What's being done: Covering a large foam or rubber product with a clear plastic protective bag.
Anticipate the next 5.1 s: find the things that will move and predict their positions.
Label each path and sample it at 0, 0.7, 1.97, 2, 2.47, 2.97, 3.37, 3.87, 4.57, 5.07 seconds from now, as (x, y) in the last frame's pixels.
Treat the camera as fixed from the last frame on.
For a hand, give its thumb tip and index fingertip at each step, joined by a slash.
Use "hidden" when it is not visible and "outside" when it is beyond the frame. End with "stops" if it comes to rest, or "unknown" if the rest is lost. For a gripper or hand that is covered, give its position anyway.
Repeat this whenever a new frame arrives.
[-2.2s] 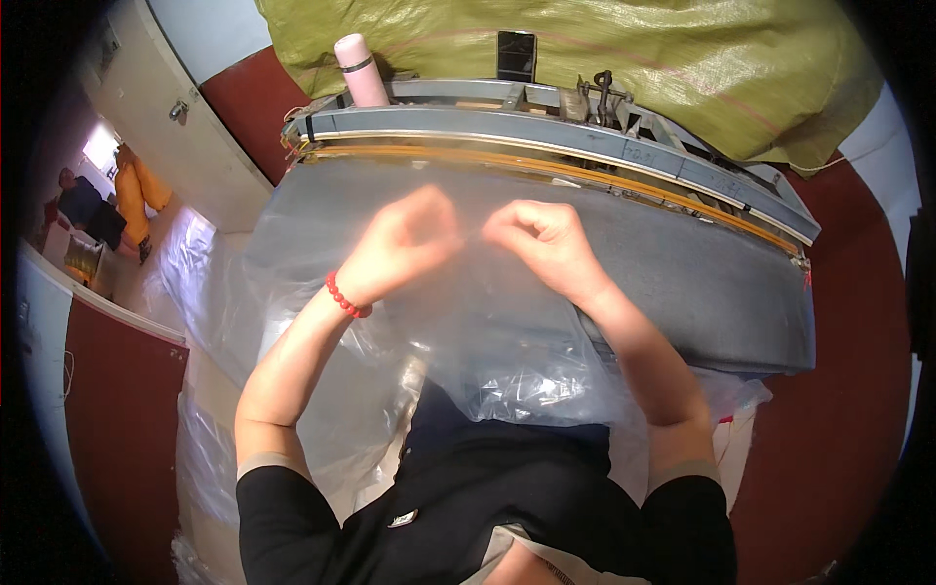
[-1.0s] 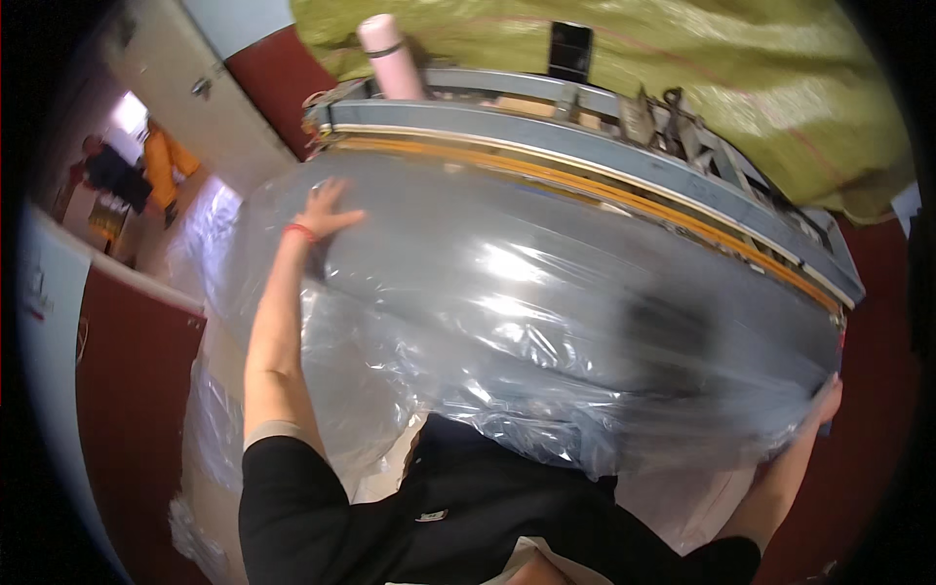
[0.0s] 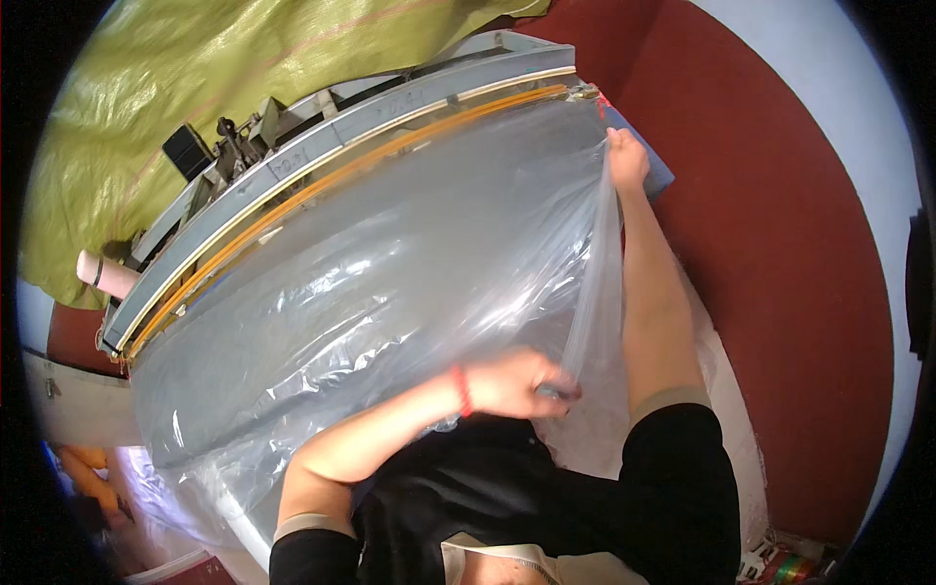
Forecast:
clear plastic sheeting: (417, 292) (277, 423) (308, 365) (309, 367) (314, 388) (293, 397) (287, 400) (297, 390) stops
left hand: (563, 410)/(578, 395) (176, 566)/(154, 540) (195, 409)/(179, 382) (214, 409)/(197, 381) (199, 378)/(188, 369) stops
right hand: (613, 131)/(618, 141) (625, 124)/(630, 126) (619, 123)/(628, 127) (615, 122)/(625, 125) (623, 122)/(631, 123) (608, 125)/(622, 133) (600, 126)/(615, 128) (623, 125)/(635, 133) (601, 119)/(611, 123) (590, 120)/(598, 121)

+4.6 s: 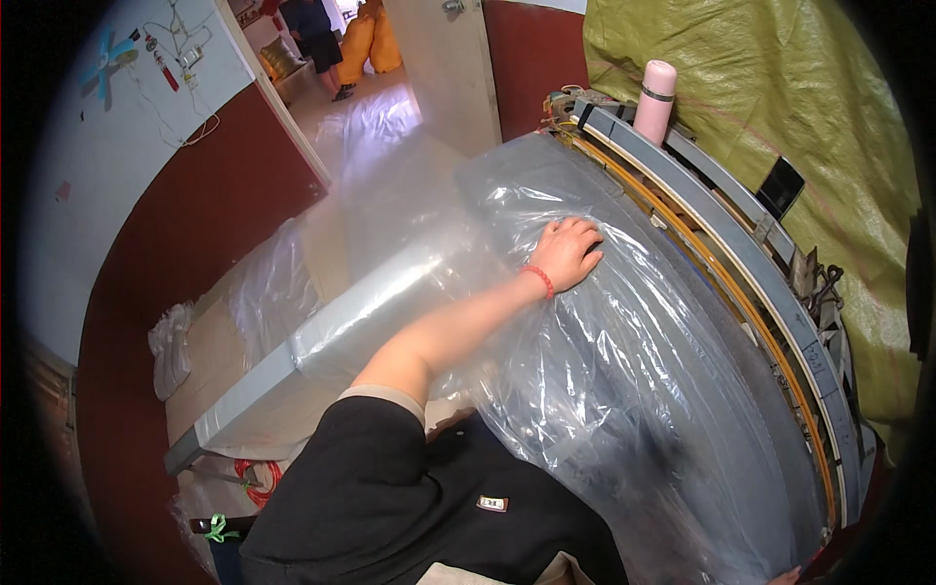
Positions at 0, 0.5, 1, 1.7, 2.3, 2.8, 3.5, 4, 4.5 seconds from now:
clear plastic sheeting: (592, 358) (592, 359) (591, 361) (625, 396) (632, 406) (649, 402) (642, 406) stops
left hand: (600, 255)/(600, 240) (599, 254)/(599, 239) (598, 256)/(598, 240) (618, 235)/(621, 220) (632, 234)/(627, 229) (641, 234)/(643, 222) (651, 219)/(647, 223) (650, 227)/(650, 225) (649, 241)/(650, 235)
right hand: (807, 550)/(802, 558) (807, 543)/(805, 547) (814, 521)/(814, 523) (798, 569)/(789, 578) (797, 579)/(789, 581) unknown

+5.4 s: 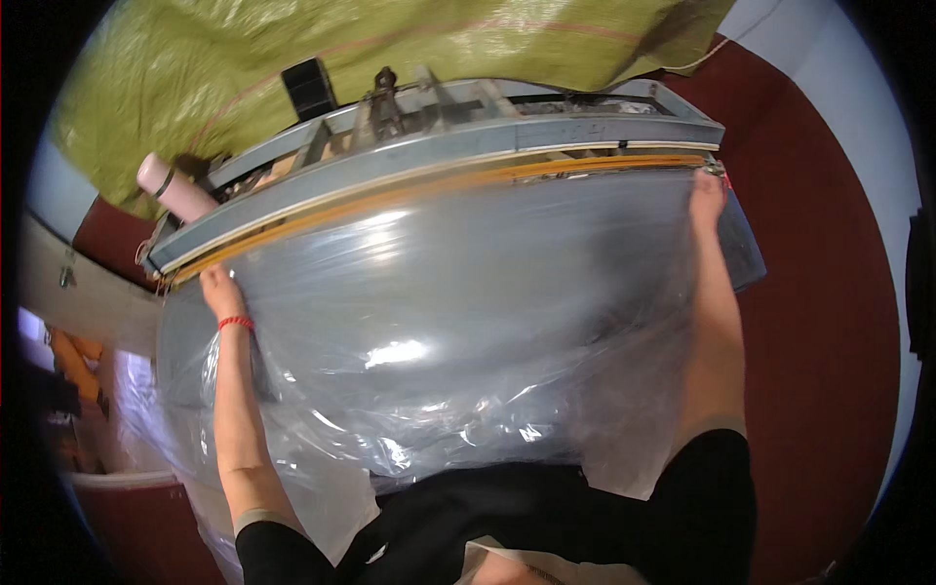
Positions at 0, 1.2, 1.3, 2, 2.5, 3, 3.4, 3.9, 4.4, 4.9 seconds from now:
clear plastic sheeting: (461, 329) (372, 351) (375, 360) (426, 383) (429, 388) (439, 381) (453, 347) (462, 357) (503, 331) (462, 325)
left hand: (215, 263)/(222, 268) (185, 300)/(181, 300) (185, 322)/(180, 321) (295, 459)/(293, 444) (298, 425)/(298, 417) (259, 380)/(263, 375) (269, 264)/(265, 267) (291, 266)/(283, 265) (281, 221)/(281, 228) (225, 249)/(230, 254)
right hand: (704, 170)/(702, 176) (440, 192)/(448, 180) (421, 231)/(433, 234) (710, 228)/(713, 229) (710, 228)/(714, 229) (711, 230)/(714, 233) (732, 252)/(729, 252) (751, 276)/(747, 276) (757, 208)/(756, 217) (668, 156)/(669, 165)

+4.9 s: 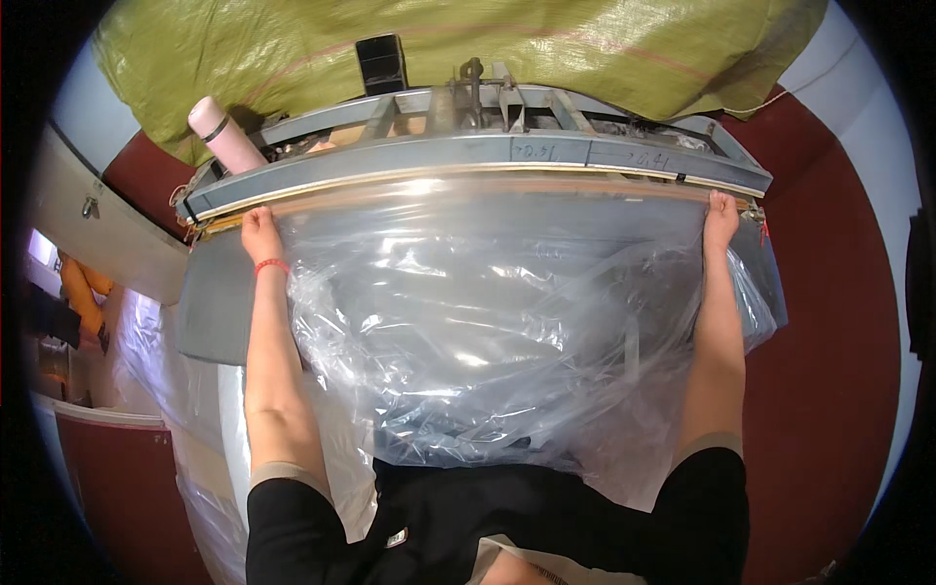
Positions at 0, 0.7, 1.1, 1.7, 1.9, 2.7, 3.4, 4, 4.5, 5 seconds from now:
clear plastic sheeting: (497, 322) (483, 327) (488, 347) (434, 430) (473, 418) (421, 337) (516, 343) (574, 360) (537, 353) (488, 390)
left hand: (263, 206)/(267, 213) (246, 227)/(246, 229) (318, 269)/(317, 268) (381, 379)/(331, 308) (403, 434)/(407, 411) (229, 293)/(206, 273) (349, 306)/(360, 285) (596, 475)/(617, 473) (512, 426)/(511, 396) (274, 431)/(285, 417)
right hand: (713, 191)/(712, 200) (725, 197)/(721, 205) (775, 327)/(775, 331) (400, 321)/(402, 320) (581, 224)/(570, 229) (773, 272)/(777, 277) (759, 268)/(763, 274) stops

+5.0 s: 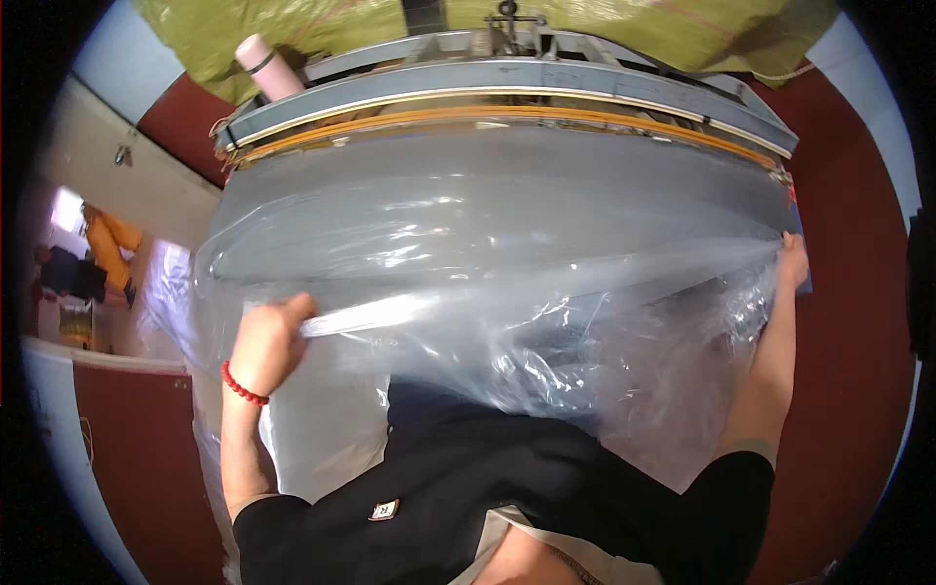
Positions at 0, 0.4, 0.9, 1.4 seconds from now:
clear plastic sheeting: (512, 307) (433, 277) (473, 292) (493, 301)
left hand: (291, 331)/(305, 316) (127, 256)/(128, 248) (308, 255)/(301, 228) (335, 239)/(328, 217)
right hand: (788, 232)/(792, 241) (788, 228)/(791, 238) (791, 232)/(794, 242) (807, 244)/(802, 246)

